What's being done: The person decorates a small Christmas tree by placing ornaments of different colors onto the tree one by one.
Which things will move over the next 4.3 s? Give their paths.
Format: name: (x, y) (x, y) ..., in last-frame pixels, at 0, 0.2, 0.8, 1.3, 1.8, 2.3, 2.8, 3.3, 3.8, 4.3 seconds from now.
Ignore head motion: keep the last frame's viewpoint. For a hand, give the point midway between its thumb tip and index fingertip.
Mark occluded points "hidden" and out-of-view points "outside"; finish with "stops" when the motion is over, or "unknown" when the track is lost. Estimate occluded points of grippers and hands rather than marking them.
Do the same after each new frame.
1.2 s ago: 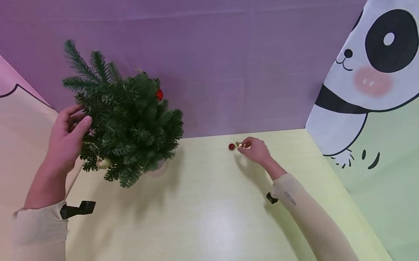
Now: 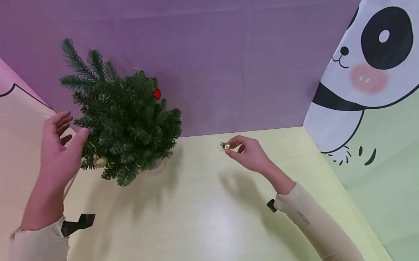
shiny gold ball ornament: (227, 146) (224, 147) (217, 147) (210, 147) (208, 146) (206, 143) (195, 144) (177, 146) (173, 143) (169, 143)
left hand: (74, 119) (73, 124) (91, 132) (91, 126) (86, 106) (97, 111) (99, 114) (99, 115) (92, 112) (90, 112)
right hand: (221, 149) (218, 149) (213, 149) (206, 151) (204, 150) (203, 147) (192, 148) (174, 149) (170, 145) (167, 145)

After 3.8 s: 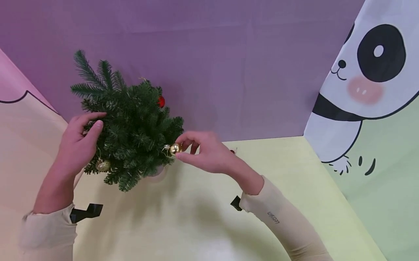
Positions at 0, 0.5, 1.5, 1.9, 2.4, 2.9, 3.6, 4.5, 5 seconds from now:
shiny gold ball ornament: (175, 149) (171, 149) (161, 148) (156, 150) (156, 151) (157, 154) (159, 158) (162, 170) (167, 178)
left hand: (99, 117) (97, 117) (118, 148) (134, 154) (136, 151) (135, 154) (142, 161) (142, 160) (146, 165)
right hand: (172, 151) (168, 151) (159, 150) (154, 152) (154, 153) (155, 156) (157, 159) (158, 169) (150, 168)

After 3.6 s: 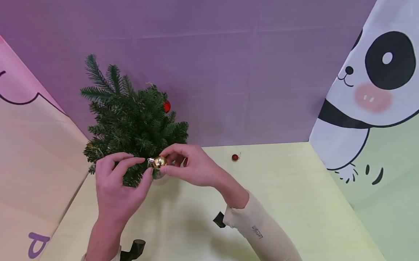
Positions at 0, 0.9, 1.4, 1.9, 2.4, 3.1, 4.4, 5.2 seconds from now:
shiny gold ball ornament: (160, 163) (161, 175) (165, 184) (159, 183) (160, 182) (158, 176) (150, 159) (147, 157)
left hand: (142, 165) (141, 165) (145, 170) (144, 173) (145, 173) (147, 168) (135, 149) (132, 145)
right hand: (157, 164) (158, 174) (150, 172) (150, 173) (149, 169) (148, 166) (145, 145) (144, 141)

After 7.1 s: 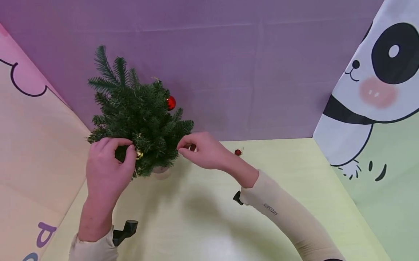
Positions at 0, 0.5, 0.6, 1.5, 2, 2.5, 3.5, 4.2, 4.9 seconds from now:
small Christmas tree: (137, 125) (141, 124) (141, 124) (147, 123) (151, 123) (154, 123) (153, 121) (161, 117) (160, 118)
dark red glitter ball ornament: (238, 152) (238, 152) (238, 152) hidden hidden hidden (238, 127) (238, 121) (236, 119)
left hand: (127, 145) (123, 140) (122, 138) (120, 136) (119, 136) (117, 137) (114, 139) (120, 132) (128, 132)
right hand: (174, 151) (196, 153) (199, 153) (218, 136) (218, 134) (219, 134) (229, 132) (228, 130) (223, 128)

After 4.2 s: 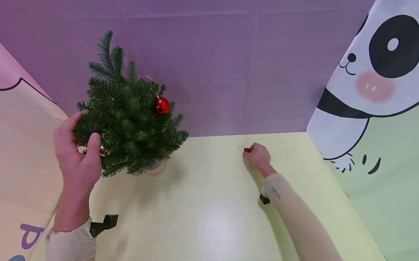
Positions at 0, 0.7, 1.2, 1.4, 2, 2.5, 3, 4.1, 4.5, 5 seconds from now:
dark red glitter ball ornament: (247, 150) (243, 147) (229, 140) (222, 139) (203, 137) (194, 141) (182, 144) (164, 144) (161, 146) (159, 151)
left hand: (86, 124) (99, 125) (99, 126) (100, 126) (97, 128) (97, 130) (97, 135) (118, 147) (133, 150) (138, 152)
right hand: (241, 153) (235, 149) (221, 142) (214, 141) (195, 140) (186, 143) (175, 146) (157, 145) (152, 148) (150, 154)

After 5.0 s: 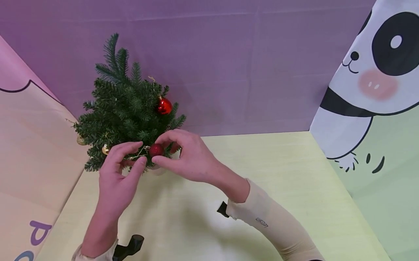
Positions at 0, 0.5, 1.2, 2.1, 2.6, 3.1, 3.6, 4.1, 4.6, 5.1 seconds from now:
dark red glitter ball ornament: (156, 151) (155, 154) (156, 156) (160, 158) (162, 162) (159, 168) (163, 166) (159, 174) (154, 172) (151, 167)
left hand: (139, 151) (139, 155) (141, 158) (142, 161) (135, 158) (140, 163) (141, 162) (142, 163) (141, 162) (138, 154)
right hand: (151, 154) (150, 156) (151, 159) (154, 161) (157, 164) (143, 168) (145, 166) (146, 165) (147, 159) (146, 152)

